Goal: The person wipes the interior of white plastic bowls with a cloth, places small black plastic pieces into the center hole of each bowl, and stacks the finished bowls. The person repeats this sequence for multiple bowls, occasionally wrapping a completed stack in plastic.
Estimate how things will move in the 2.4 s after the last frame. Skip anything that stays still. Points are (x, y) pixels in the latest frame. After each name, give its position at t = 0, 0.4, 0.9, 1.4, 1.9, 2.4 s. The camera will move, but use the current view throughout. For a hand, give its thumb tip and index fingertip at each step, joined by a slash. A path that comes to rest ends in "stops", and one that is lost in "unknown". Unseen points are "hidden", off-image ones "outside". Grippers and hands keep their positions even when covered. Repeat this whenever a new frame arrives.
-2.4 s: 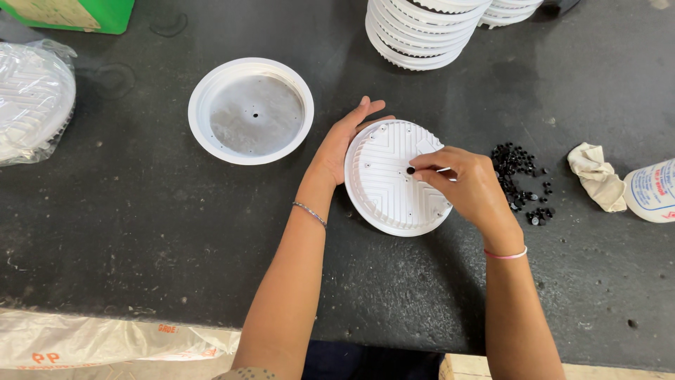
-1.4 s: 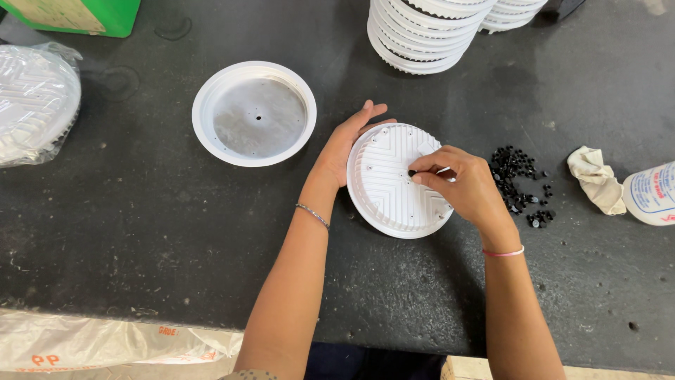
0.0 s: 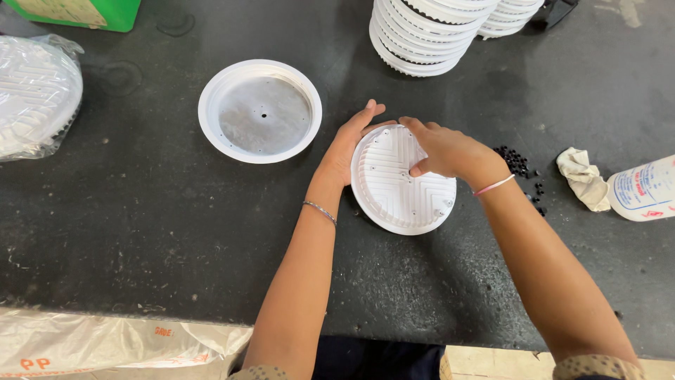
white plastic bowl with metal inner disc: (403, 179) (401, 177) (399, 177) (425, 183) (414, 168) (402, 174)
left hand: (369, 102)/(385, 108) (367, 106)/(382, 105) (373, 107)/(381, 99) (333, 95)/(349, 65) (351, 100)/(377, 94) (357, 104)/(374, 104)
right hand: (417, 178)/(407, 122) (410, 177)/(402, 119) (460, 145)/(442, 144) (548, 150)/(505, 132) (545, 146)/(518, 117) (500, 142)/(466, 128)

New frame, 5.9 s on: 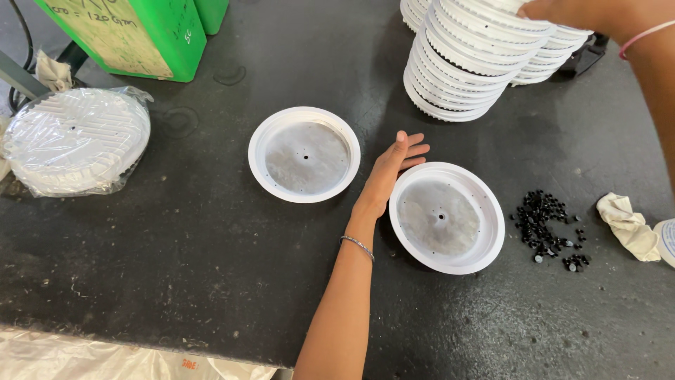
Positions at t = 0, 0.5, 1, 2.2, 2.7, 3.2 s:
left hand: (400, 134)/(420, 137) (402, 134)/(422, 136) (370, 121)/(406, 116) (403, 174)/(416, 153) (405, 170)/(422, 142) (401, 145)/(405, 131)

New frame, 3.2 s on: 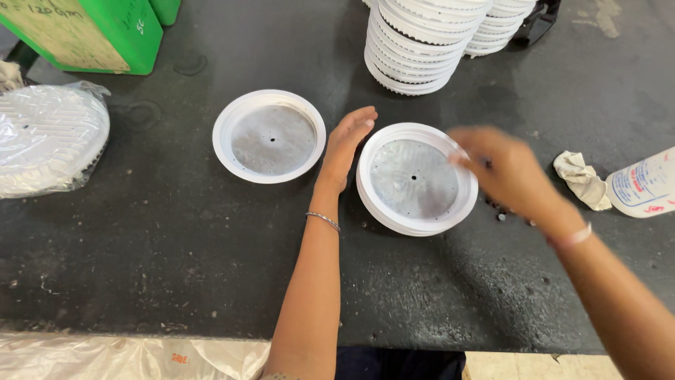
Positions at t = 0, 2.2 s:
left hand: (370, 124)/(373, 111) (375, 114)/(387, 115)

